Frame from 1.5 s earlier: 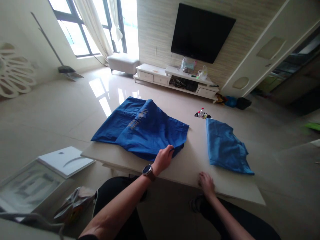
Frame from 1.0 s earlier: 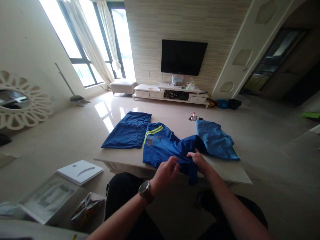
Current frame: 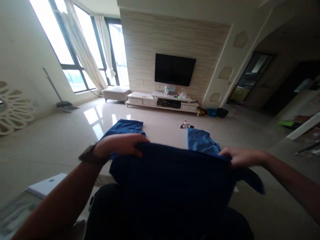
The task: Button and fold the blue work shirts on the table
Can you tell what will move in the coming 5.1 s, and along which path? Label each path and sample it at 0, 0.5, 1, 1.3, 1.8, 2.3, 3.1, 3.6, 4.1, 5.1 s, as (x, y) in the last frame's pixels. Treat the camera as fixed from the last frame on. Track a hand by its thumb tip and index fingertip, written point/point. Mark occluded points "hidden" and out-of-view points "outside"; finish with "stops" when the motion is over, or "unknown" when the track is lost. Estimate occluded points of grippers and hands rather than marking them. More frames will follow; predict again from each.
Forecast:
blue work shirt with yellow reflective stripes: (175, 187) (178, 85) (164, 155) (164, 159) (165, 156) (164, 150) (163, 145) (162, 141) stops

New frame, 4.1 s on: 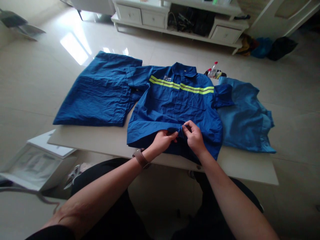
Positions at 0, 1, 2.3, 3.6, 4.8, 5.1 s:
blue work shirt with yellow reflective stripes: (178, 109) (177, 108) (177, 111) (176, 113) (176, 119) (175, 120)
left hand: (181, 132)/(176, 138) (179, 129)/(174, 133) (177, 133)/(168, 132) (177, 133)/(176, 135) (171, 157)/(169, 157) (177, 151)/(167, 151)
right hand: (181, 125)/(184, 130) (174, 129)/(177, 133) (184, 139)/(189, 133) (180, 127)/(182, 130) (175, 142)/(176, 139) (180, 139)/(179, 139)

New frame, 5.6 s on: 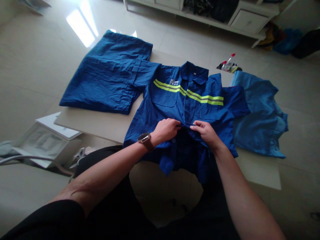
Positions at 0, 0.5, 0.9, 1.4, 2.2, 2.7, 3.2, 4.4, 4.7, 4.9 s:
blue work shirt with yellow reflective stripes: (183, 117) (183, 118) (183, 117) (184, 117) (183, 123) (183, 124) (182, 129) (182, 135) stops
left hand: (179, 128)/(179, 131) (181, 132)/(178, 135) (183, 132)/(178, 135) (185, 131)/(184, 134) (179, 143)/(168, 146) (174, 138)/(178, 130) (181, 126)/(177, 123) (180, 126)/(185, 128) (177, 130)/(182, 131) (173, 133)/(175, 134)
right hand: (191, 127)/(194, 130) (191, 124)/(192, 128) (185, 126)/(190, 130) (183, 127)/(190, 130) (202, 129)/(200, 125) (210, 125)/(213, 129) (204, 138)/(210, 138) (188, 124)/(187, 124) (193, 125)/(193, 125) (205, 124)/(204, 121)

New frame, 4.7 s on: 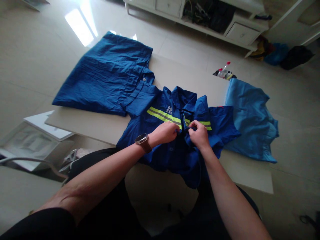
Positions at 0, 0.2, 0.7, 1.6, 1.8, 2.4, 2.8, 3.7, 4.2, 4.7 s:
blue work shirt with yellow reflective stripes: (180, 140) (180, 139) (179, 142) (178, 145) (178, 145) (178, 145) (178, 145) (174, 140) (173, 138) (176, 140)
left hand: (175, 133)/(179, 134) (170, 137)/(172, 138) (182, 125)/(175, 121) (176, 123)/(180, 122) (177, 123)/(181, 122) (177, 125)/(179, 128) (179, 126)/(185, 126) (138, 112)/(131, 102) (116, 110)/(117, 105) (137, 108)/(137, 100)
right hand: (191, 129)/(190, 129) (202, 128)/(201, 125) (200, 130)/(201, 134) (180, 130)/(183, 124) (182, 128)/(184, 125) (185, 127)/(184, 122) (192, 120)/(192, 126) (220, 128)/(228, 124) unknown

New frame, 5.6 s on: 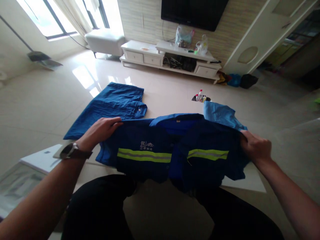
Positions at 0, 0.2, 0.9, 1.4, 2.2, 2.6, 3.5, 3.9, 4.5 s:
blue work shirt with yellow reflective stripes: (174, 153) (177, 140) (171, 141) (173, 140) (173, 146) stops
left hand: (122, 124)/(123, 124) (127, 86)/(126, 89) (162, 175)/(161, 176) (168, 180)/(165, 180) (175, 182)/(168, 184) (175, 186)/(171, 187) (176, 185)/(174, 181) (172, 184)/(173, 184) (174, 185)/(173, 184)
right hand: (239, 134)/(237, 134) (241, 94)/(240, 96) (196, 162)/(199, 163) (190, 167)/(192, 165) (188, 180)/(184, 174) (172, 184)/(172, 179) (175, 180)/(172, 180) (174, 180)/(173, 179) (175, 185)/(174, 179)

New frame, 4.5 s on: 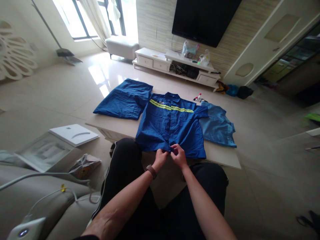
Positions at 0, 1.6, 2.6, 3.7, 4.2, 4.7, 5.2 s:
right hand: (172, 152)/(171, 148) (169, 153)/(169, 151) (173, 143)/(167, 141) (172, 136)/(171, 139) (173, 134)/(171, 135) (173, 134)/(171, 136) (175, 133)/(173, 135)

